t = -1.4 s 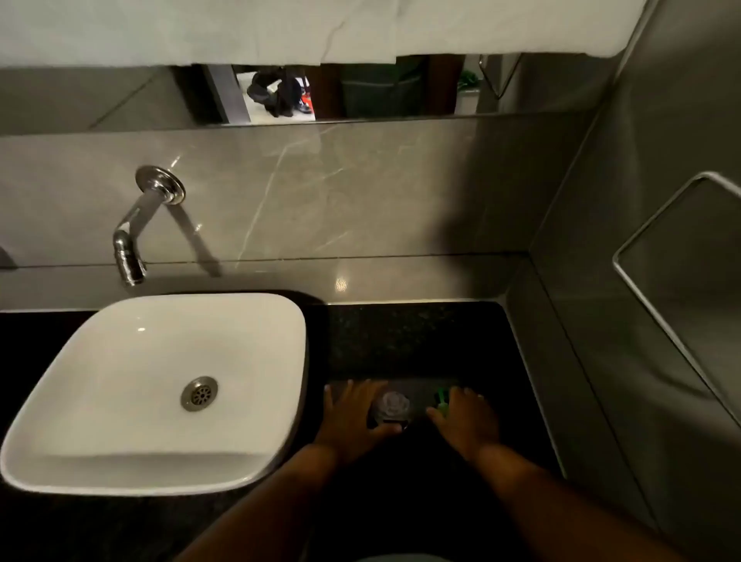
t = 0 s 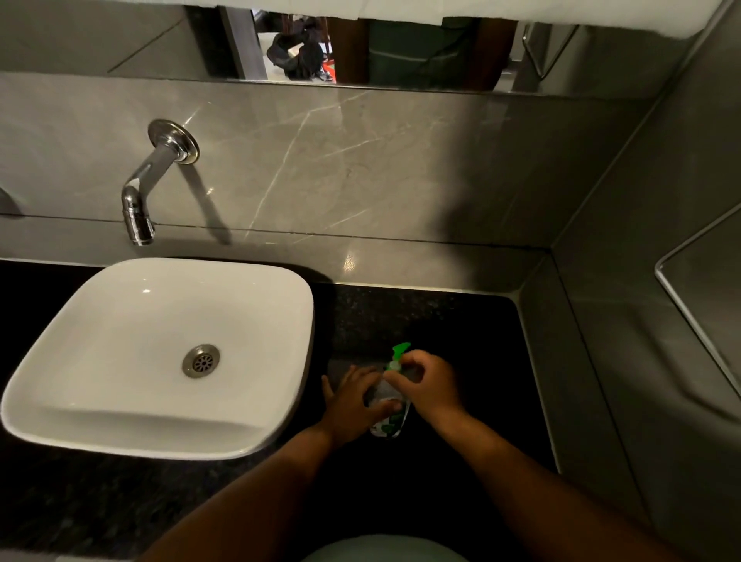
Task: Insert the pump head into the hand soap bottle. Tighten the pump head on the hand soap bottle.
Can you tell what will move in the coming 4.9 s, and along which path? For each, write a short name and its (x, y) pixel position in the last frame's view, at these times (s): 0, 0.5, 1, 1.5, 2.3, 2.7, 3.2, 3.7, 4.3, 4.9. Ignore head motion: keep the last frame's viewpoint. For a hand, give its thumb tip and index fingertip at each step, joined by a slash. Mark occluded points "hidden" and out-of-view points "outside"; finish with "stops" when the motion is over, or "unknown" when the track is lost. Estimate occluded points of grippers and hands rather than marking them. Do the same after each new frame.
clear hand soap bottle: (389, 407) (393, 406) (393, 406) (395, 407) (395, 407) (395, 406) (393, 405) (394, 406) (395, 404) (399, 395)
green pump head: (398, 355) (404, 353) (403, 358) (409, 357) (405, 358) (405, 357) (401, 356) (401, 357) (404, 353) (405, 370)
left hand: (398, 398)/(387, 372) (402, 398)/(390, 371) (405, 401)/(393, 369) (406, 400)/(395, 373) (407, 400)/(394, 369) (408, 403)/(391, 371) (403, 402)/(389, 374) (402, 403)/(389, 373) (406, 400)/(387, 376) (413, 405)/(396, 368)
right hand: (384, 374)/(394, 367) (395, 377)/(406, 350) (390, 372)/(420, 339) (387, 373)/(411, 343) (388, 371)/(411, 343) (395, 375)/(405, 352) (386, 373)/(397, 356) (399, 378)/(391, 364) (393, 368)/(394, 365) (405, 375)/(403, 353)

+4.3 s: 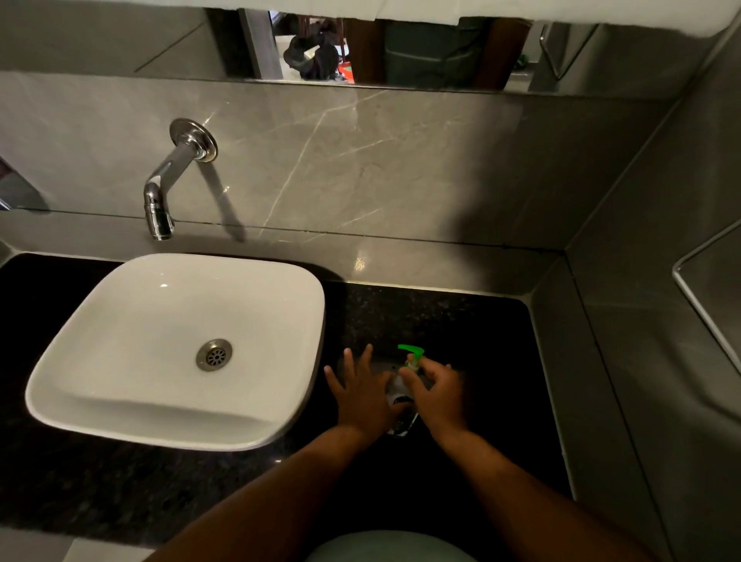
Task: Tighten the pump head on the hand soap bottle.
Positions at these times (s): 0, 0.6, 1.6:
green pump head: (412, 355) (412, 371) (407, 388)
right hand: (400, 369)/(402, 366) (413, 376)/(411, 354) (409, 389)/(403, 387)

